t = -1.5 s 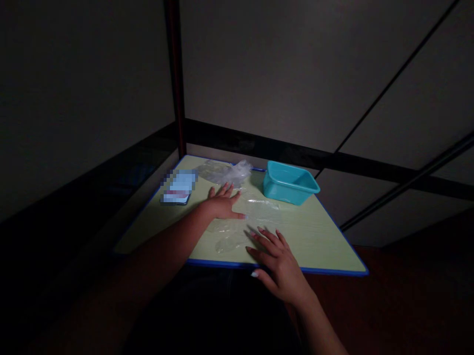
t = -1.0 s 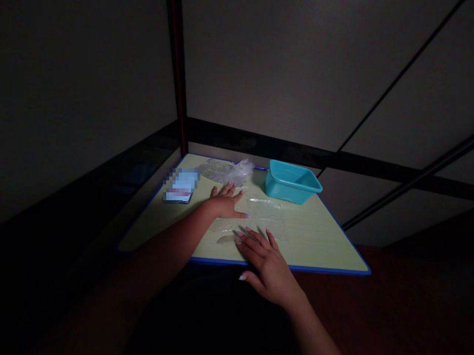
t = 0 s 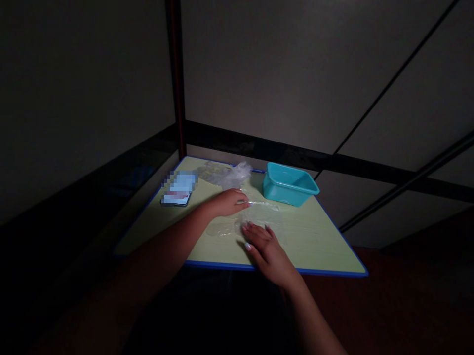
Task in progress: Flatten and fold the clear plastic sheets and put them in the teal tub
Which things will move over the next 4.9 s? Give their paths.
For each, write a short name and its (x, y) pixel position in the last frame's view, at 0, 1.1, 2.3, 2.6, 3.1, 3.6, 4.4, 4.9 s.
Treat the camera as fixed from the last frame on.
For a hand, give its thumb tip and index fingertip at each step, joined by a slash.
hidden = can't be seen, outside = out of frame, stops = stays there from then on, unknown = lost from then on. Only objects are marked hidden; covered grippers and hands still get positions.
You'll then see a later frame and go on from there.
left hand: (249, 205)/(249, 204) (243, 216)/(244, 218) (240, 215)/(240, 216) (241, 215)/(240, 216) (246, 207)/(243, 191) (247, 221)/(244, 191) (250, 228)/(253, 196) (247, 237)/(252, 201)

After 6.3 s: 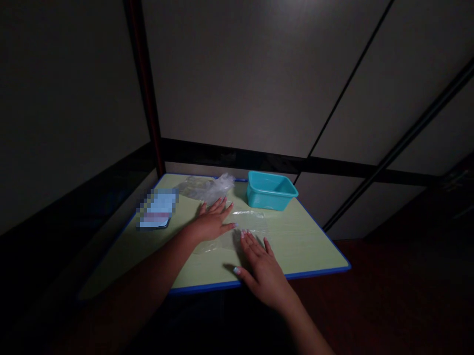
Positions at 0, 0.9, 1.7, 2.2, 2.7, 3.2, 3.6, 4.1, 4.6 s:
clear flat plastic sheet: (232, 230) (234, 231) (225, 232) (222, 230) (226, 230) (229, 230) stops
left hand: (235, 224)/(233, 205) (235, 231)/(235, 214) (202, 185)/(221, 194) (204, 185)/(225, 198) (212, 189)/(231, 201) (219, 190)/(229, 208) (229, 203)/(229, 213) (230, 216)/(230, 222) (229, 219)/(227, 225)
right hand: (237, 269)/(240, 235) (245, 239)/(247, 219) (229, 204)/(229, 207) (230, 202)/(228, 210) (237, 195)/(229, 198) (244, 196)/(236, 200) (245, 198)/(240, 207) (242, 202)/(241, 212) (239, 225)/(233, 213)

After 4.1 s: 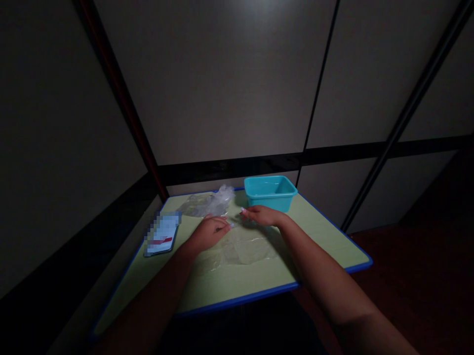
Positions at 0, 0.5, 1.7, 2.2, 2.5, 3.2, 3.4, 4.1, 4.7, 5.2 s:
left hand: (231, 227)/(232, 233) (230, 231)/(230, 238) (234, 239)/(239, 237) (232, 243)/(238, 237) (233, 240)/(237, 224) (239, 253)/(238, 224) (236, 244)/(232, 218) (233, 242)/(229, 216) (234, 244)/(231, 217) (233, 239)/(231, 218)
right hand: (240, 211)/(243, 221) (242, 235)/(236, 223) (241, 252)/(237, 221) (241, 250)/(238, 222) (245, 222)/(246, 212) (252, 200)/(257, 211) (245, 221)/(244, 212) (238, 241)/(233, 220) (239, 238)/(234, 217) (236, 245)/(231, 224)

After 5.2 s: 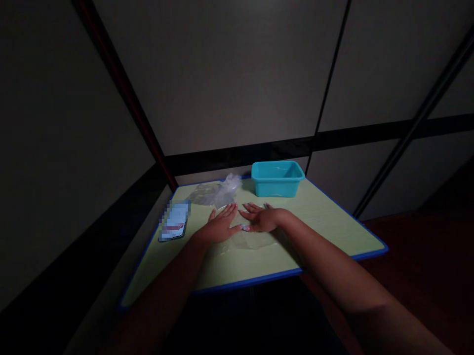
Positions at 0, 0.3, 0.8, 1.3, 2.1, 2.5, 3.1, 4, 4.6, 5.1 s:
clear flat plastic sheet: (243, 232) (242, 230) (243, 229) (244, 228) (248, 226) (249, 226) (247, 226) (247, 217) stops
left hand: (241, 226)/(239, 206) (226, 201)/(227, 194) (223, 210)/(217, 209) (238, 218)/(236, 214) (244, 243)/(242, 211) (249, 233)/(246, 244) (244, 261)/(254, 254) (235, 235)/(253, 229) (235, 224)/(248, 226) (237, 220)/(243, 224)
right hand: (244, 231)/(239, 211) (247, 223)/(244, 203) (259, 207)/(259, 206) (268, 212)/(267, 206) (271, 211)/(271, 203) (264, 210)/(268, 203) (264, 204)/(268, 202) (261, 198)/(263, 200) (253, 218)/(254, 214) (252, 218)/(251, 215)

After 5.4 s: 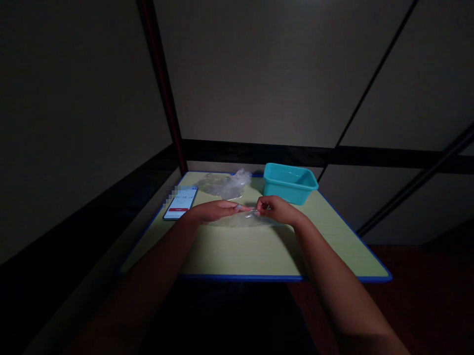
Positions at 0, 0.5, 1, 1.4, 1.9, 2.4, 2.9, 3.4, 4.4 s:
clear flat plastic sheet: (250, 216) (249, 216) (247, 221) (247, 218) (247, 219) (244, 217) (242, 214) (242, 213) (240, 216)
right hand: (257, 213)/(259, 214) (257, 217)/(258, 213) (254, 219)/(253, 222) (253, 218)/(255, 219) (254, 218)/(257, 220) (257, 212)/(256, 214) (258, 211)/(256, 213) (256, 209)/(254, 210) (253, 214)/(255, 215)

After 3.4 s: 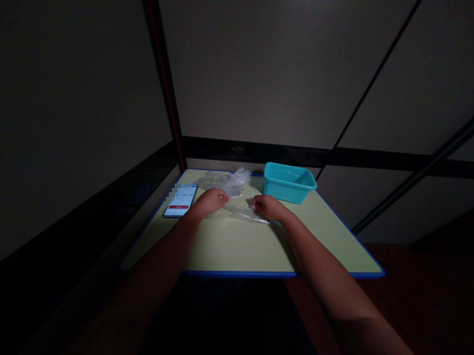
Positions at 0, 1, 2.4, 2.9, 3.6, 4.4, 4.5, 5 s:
clear flat plastic sheet: (241, 211) (240, 215) (241, 209) (246, 210) (250, 211) stops
left hand: (229, 199)/(226, 204) (220, 205)/(223, 206) (237, 199)/(238, 197) (243, 203)/(246, 205) stops
right hand: (256, 207)/(253, 209) (253, 212)/(254, 213) (254, 205)/(252, 207) (254, 204)/(251, 206) (276, 205)/(276, 211) (277, 206)/(276, 209) stops

